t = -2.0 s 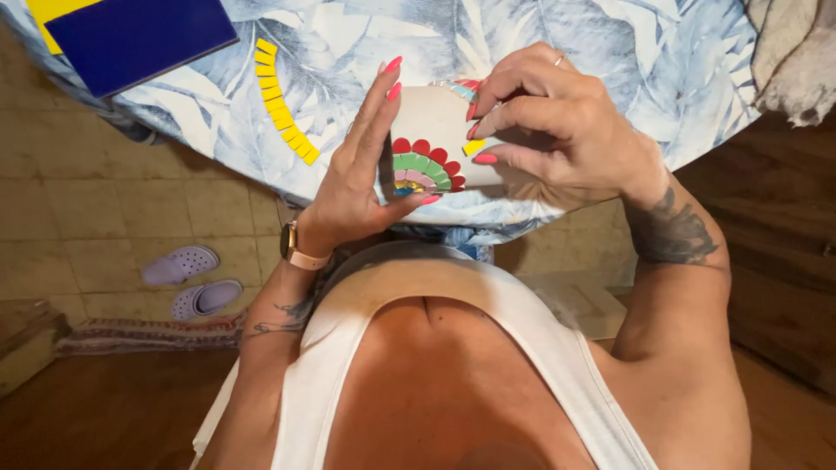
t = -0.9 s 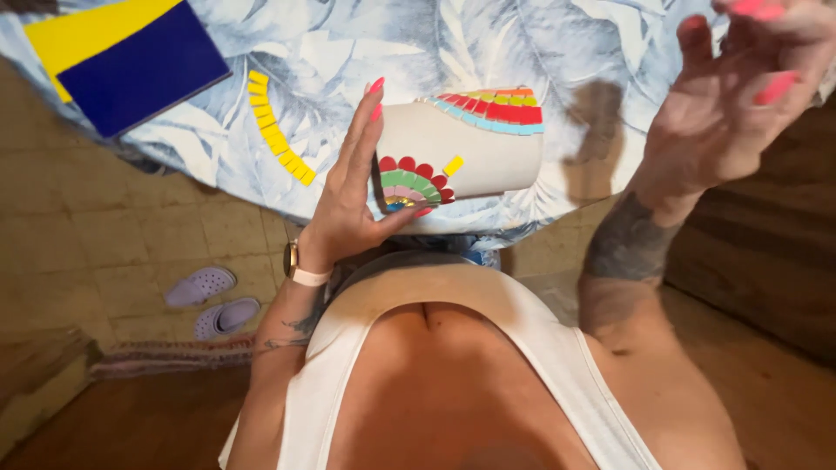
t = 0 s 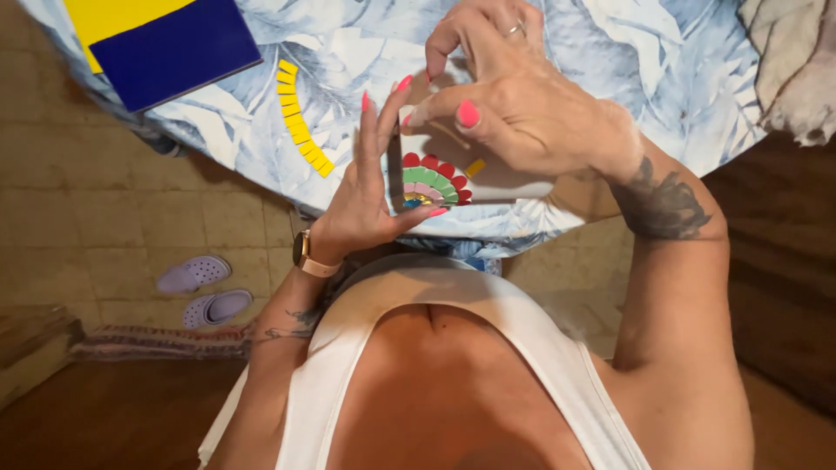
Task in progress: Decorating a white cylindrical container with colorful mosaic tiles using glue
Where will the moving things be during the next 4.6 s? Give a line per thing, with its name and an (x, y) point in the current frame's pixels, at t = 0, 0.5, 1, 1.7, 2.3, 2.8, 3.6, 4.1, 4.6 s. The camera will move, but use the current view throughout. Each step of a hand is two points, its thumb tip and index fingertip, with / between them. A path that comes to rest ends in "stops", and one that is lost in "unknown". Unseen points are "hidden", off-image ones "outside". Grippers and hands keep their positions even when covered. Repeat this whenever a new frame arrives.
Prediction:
small yellow mosaic tile: (475, 167) (475, 167) (475, 167) (467, 121) outside (544, 3) stops
left hand: (438, 209)/(366, 99) (437, 208)/(374, 96) (438, 227)/(374, 109) (432, 235)/(409, 136) (393, 186)/(370, 70) (418, 103)/outside outside outside outside
right hand: (459, 116)/(400, 124) (587, 161)/(512, 140) (687, 268)/(621, 183) (490, 153)/(476, 129) (553, 5)/(553, 12) unknown

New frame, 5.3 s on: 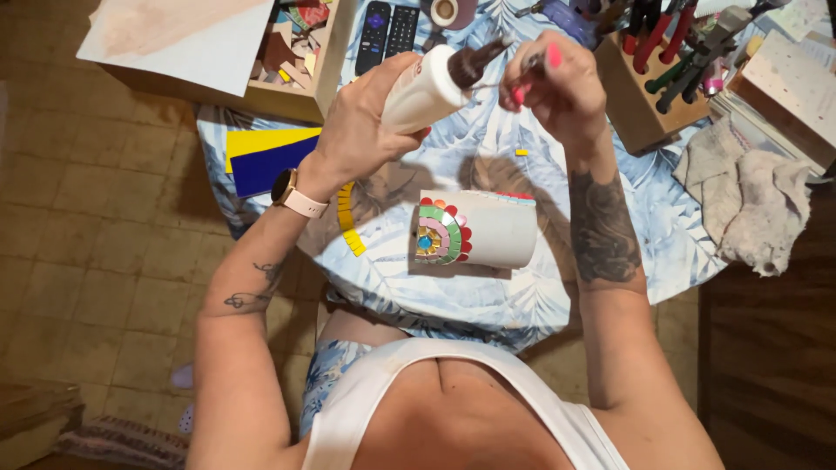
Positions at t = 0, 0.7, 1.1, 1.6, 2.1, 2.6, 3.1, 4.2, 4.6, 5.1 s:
white glue bottle with brown nozzle: (418, 95) (427, 106) (484, 56) (539, 21) (533, 21) (517, 21) (578, 5) (604, 18) (597, 24) (616, 12)
left hand: (418, 134)/(420, 59) (453, 126)/(445, 76) (485, 65)/(522, 42) (470, 28)/(490, 1) (490, 58)/(517, 37) (501, 19)/(491, 9) (524, 23)/(519, 20) (511, 42)/(506, 12) (353, 41)/(378, 71) (375, 169)/(397, 137)
right hand: (542, 59)/(531, 81) (485, 155)/(478, 155) (549, 45)/(468, 73) (580, 14)/(521, 8) (571, 13)/(517, 9) (533, 39)/(492, 31) (568, 48)/(534, 2) (586, 75)/(547, 7) (625, 44)/(564, 6) (619, 44)/(569, 8)

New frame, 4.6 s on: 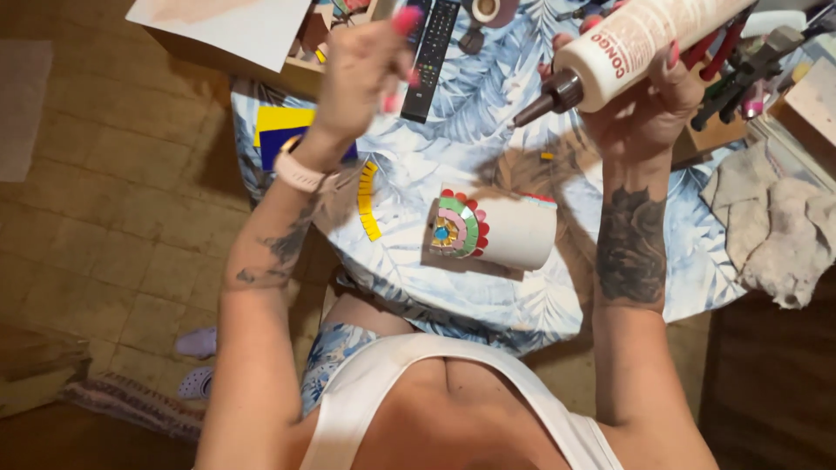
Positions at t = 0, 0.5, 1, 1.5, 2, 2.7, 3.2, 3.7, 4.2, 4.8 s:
white cylindrical container with mosaic tiles: (494, 228) (494, 228) (494, 228) (495, 230) (493, 238) (476, 262) (468, 270) (474, 270) (478, 274) (494, 250)
white glue bottle with brown nozzle: (647, 33) (667, 23) (666, 26) (664, 23) (652, 33) (641, 165) (602, 196) (636, 253) (642, 281) (661, 262)
left hand: (403, 25)/(422, 58) (409, 152)/(431, 127) (432, 238)/(436, 160) (449, 255)/(450, 180) (447, 272)/(452, 186) (434, 290)/(439, 204) (441, 302)/(440, 216) (442, 305)/(439, 206) (450, 307)/(438, 207) (472, 285)/(450, 194)
right hand: (672, 55)/(615, 13) (666, 55)/(618, 15) (662, 65)/(625, 19) (657, 63)/(624, 13) (643, 76)/(606, 33) (624, 189)/(609, 145) (592, 210)/(577, 179) (644, 267)/(618, 231) (652, 300)/(627, 257) (653, 283)/(647, 232)

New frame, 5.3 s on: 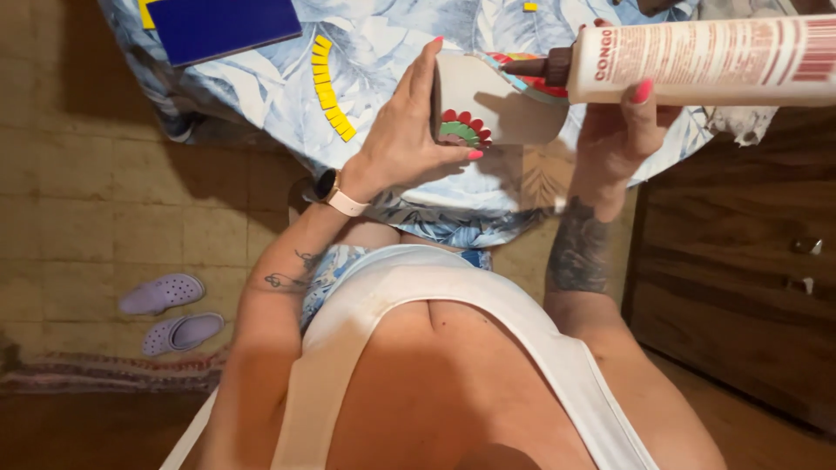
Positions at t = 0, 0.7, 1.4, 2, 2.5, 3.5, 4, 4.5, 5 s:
white cylindrical container with mosaic tiles: (502, 101) (485, 118) (483, 120) (484, 115) (484, 116) (486, 119) (487, 116) (489, 114) (491, 108)
white glue bottle with brown nozzle: (699, 63) (587, 43) (589, 53) (588, 51) (593, 55) (591, 55) (599, 74) (597, 68) (598, 94)
right hand: (642, 87)/(682, 37) (495, 110)/(527, 43) (500, 106)/(535, 77) (496, 106)/(541, 62) (496, 110)/(554, 61) (492, 106)/(560, 42) (495, 119)/(564, 62) (496, 103)/(538, 89) (505, 120)/(529, 105)

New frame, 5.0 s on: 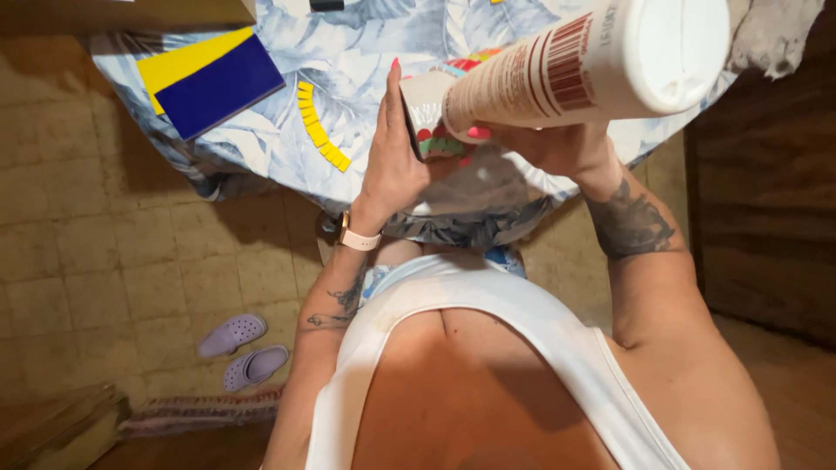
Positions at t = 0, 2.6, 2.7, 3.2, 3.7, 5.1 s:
white cylindrical container with mosaic tiles: (464, 110) (475, 100) (476, 96) (476, 92) (475, 91) (460, 85)
small yellow mosaic tile: outside outside outside outside hidden (399, 93)
white glue bottle with brown nozzle: (562, 72) outside outside (589, 13) (555, 3) (555, 3)
left hand: (471, 155)/(390, 63) (473, 153)/(390, 56) (473, 151)/(391, 52) (471, 154)/(394, 54) (465, 157)/(391, 51) (457, 157)/(399, 93)
right hand: (486, 116)/(499, 98) outside outside (565, 2)/outside outside (421, 101)/(418, 90)

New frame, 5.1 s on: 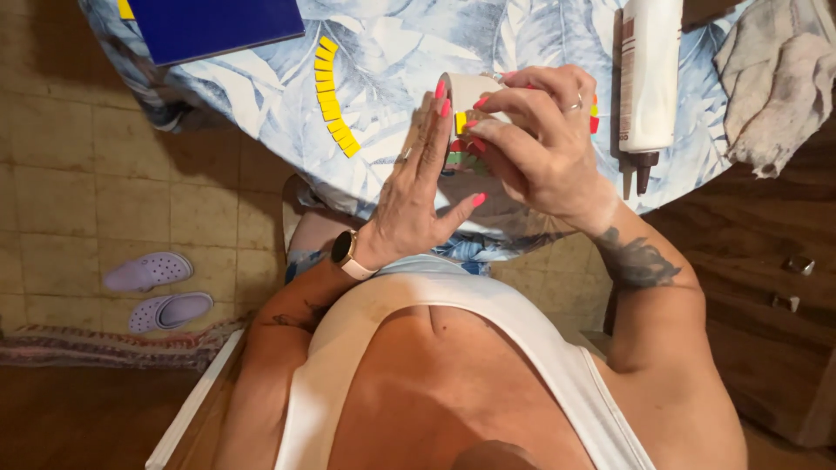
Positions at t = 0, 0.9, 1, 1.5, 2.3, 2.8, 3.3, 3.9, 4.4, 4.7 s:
right hand: (479, 138)/(478, 122) (468, 191)/(452, 121) (466, 191)/(452, 120) (465, 189)/(447, 118) (488, 163)/(478, 133) (490, 145)/(469, 136) (488, 145)/(470, 137) (479, 135)/(464, 136) (481, 134)/(467, 137) (483, 144)/(471, 136)

